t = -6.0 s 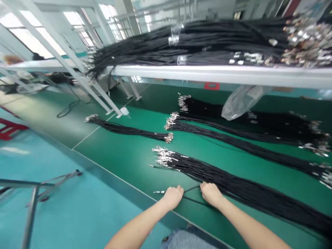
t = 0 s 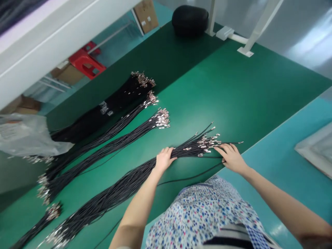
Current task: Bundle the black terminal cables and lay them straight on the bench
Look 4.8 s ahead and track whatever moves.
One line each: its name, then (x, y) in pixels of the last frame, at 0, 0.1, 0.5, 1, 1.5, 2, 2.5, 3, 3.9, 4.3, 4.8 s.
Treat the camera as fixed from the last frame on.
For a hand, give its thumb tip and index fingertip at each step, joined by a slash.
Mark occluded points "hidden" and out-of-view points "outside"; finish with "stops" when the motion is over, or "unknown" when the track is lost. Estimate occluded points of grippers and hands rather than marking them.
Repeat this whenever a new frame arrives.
large bundle of long black terminal cables: (136, 178) (134, 179) (138, 179) (140, 177) (143, 180) (149, 174) (145, 174) (158, 171) (154, 172) (148, 176) (142, 183)
left hand: (177, 158)/(174, 149) (172, 154)/(169, 147) (182, 169)/(179, 156) (148, 199)/(142, 184) (144, 191)/(144, 183) (161, 158)/(156, 151) (85, 218)/(85, 216) (88, 226)/(84, 227) (129, 183)/(128, 182) (130, 202)/(133, 199) (135, 213)/(139, 210)
right hand: (225, 157)/(215, 148) (224, 152)/(216, 144) (224, 149)/(222, 145) (187, 173)/(183, 163) (172, 171)/(172, 165) (188, 174)/(186, 163) (161, 182)/(151, 178) (170, 181)/(161, 182) (180, 193)/(174, 189) (143, 185)/(145, 186) (136, 177)/(136, 181)

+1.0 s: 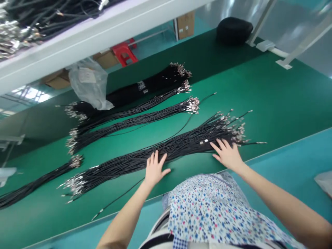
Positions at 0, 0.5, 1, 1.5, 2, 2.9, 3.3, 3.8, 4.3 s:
large bundle of long black terminal cables: (161, 151) (163, 155) (168, 154) (165, 152) (176, 154) (170, 154) (165, 155) (159, 160) (159, 160)
small bunch of black terminal cables: hidden hidden hidden hidden hidden hidden hidden (169, 162) (188, 176)
left hand: (168, 170)/(165, 156) (168, 161)/(167, 155) (188, 137)/(184, 131) (108, 172)/(107, 171) (107, 181)/(103, 180) (154, 151)/(152, 151) (157, 164)/(158, 164) (159, 175)/(161, 175) (168, 189)/(168, 189)
right hand: (213, 155)/(210, 145) (203, 146)/(201, 143) (213, 157)/(211, 147) (185, 157)/(178, 150) (192, 161)/(183, 159) (205, 169)/(198, 166) (174, 151)/(173, 154) (179, 136)/(178, 139) (212, 140)/(208, 139)

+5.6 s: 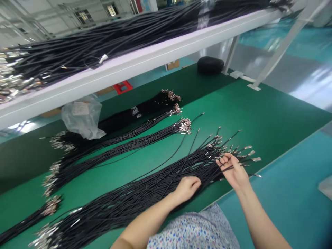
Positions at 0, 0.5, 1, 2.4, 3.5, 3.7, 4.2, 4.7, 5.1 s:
small bunch of black terminal cables: (213, 176) (209, 167) (207, 171) (224, 184) (222, 184) (222, 184) (223, 176) (218, 227) (202, 216)
left hand: (199, 179)/(200, 184) (184, 139)/(183, 139) (197, 147)/(194, 151) (220, 151)/(218, 152) (215, 151)/(214, 151) (215, 149)/(214, 148) (202, 179)/(208, 174) (208, 238)/(210, 213) (215, 202)/(214, 206)
right hand: (232, 155)/(228, 153) (222, 148)/(218, 148) (216, 147)/(213, 147) (237, 165)/(230, 167) (237, 161)/(230, 161) (237, 161)/(230, 159) (248, 158)/(240, 153) (214, 205)/(205, 206) (216, 177)/(212, 178)

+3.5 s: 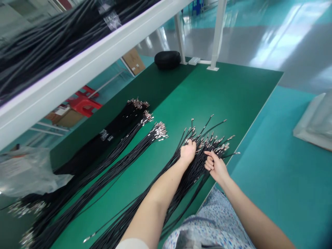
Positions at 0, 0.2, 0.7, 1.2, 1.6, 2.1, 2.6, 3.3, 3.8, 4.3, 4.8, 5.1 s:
small bunch of black terminal cables: (203, 180) (203, 180) (201, 171) (201, 235) (186, 229) (175, 233) (162, 203) (159, 195) (135, 194) (155, 200) (160, 189) (156, 189)
left hand: (192, 146)/(193, 146) (191, 144)/(192, 144) (185, 182)/(190, 174) (200, 246)/(198, 217) (192, 210)/(196, 211) (180, 212)/(185, 214) (155, 175)/(157, 180) (152, 172)/(160, 169) (124, 173)/(130, 175) (154, 179)/(162, 173) (156, 169)/(160, 174) (151, 168)/(154, 172)
right hand: (210, 151)/(206, 152) (211, 150)/(205, 150) (215, 146)/(209, 143) (184, 220)/(180, 222) (187, 182)/(186, 183) (166, 191)/(165, 194) (195, 155)/(202, 161) (171, 196)/(182, 199) (176, 179)/(184, 189) (156, 187)/(161, 190) (200, 160)/(204, 168) (200, 163)/(204, 171)

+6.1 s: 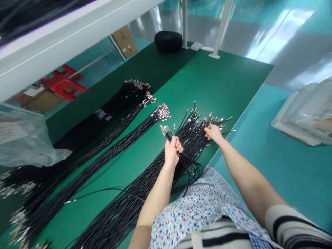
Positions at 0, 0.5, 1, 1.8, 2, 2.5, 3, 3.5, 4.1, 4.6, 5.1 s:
small bunch of black terminal cables: (179, 153) (182, 163) (169, 164) (175, 166) (184, 161) (170, 164) (171, 165) (179, 165) (169, 167) (173, 167) (180, 164)
left hand: (176, 134)/(178, 139) (183, 148)/(184, 152) (164, 141)/(164, 150) (175, 144)/(177, 146) (188, 148)/(187, 143) (164, 146)/(167, 153) (166, 144)/(170, 151) (179, 151)/(180, 154) (163, 150)/(167, 156) (169, 146)/(172, 151) (178, 147)/(180, 144)
right hand: (204, 130)/(204, 134) (185, 161)/(189, 165) (203, 140)/(205, 144) (204, 144)/(204, 147) (190, 154)/(190, 157) (202, 138)/(205, 143) (201, 143)/(202, 146) (189, 158)/(191, 160) (200, 141)/(201, 144) (197, 150)/(200, 153) (190, 162)/(192, 164)

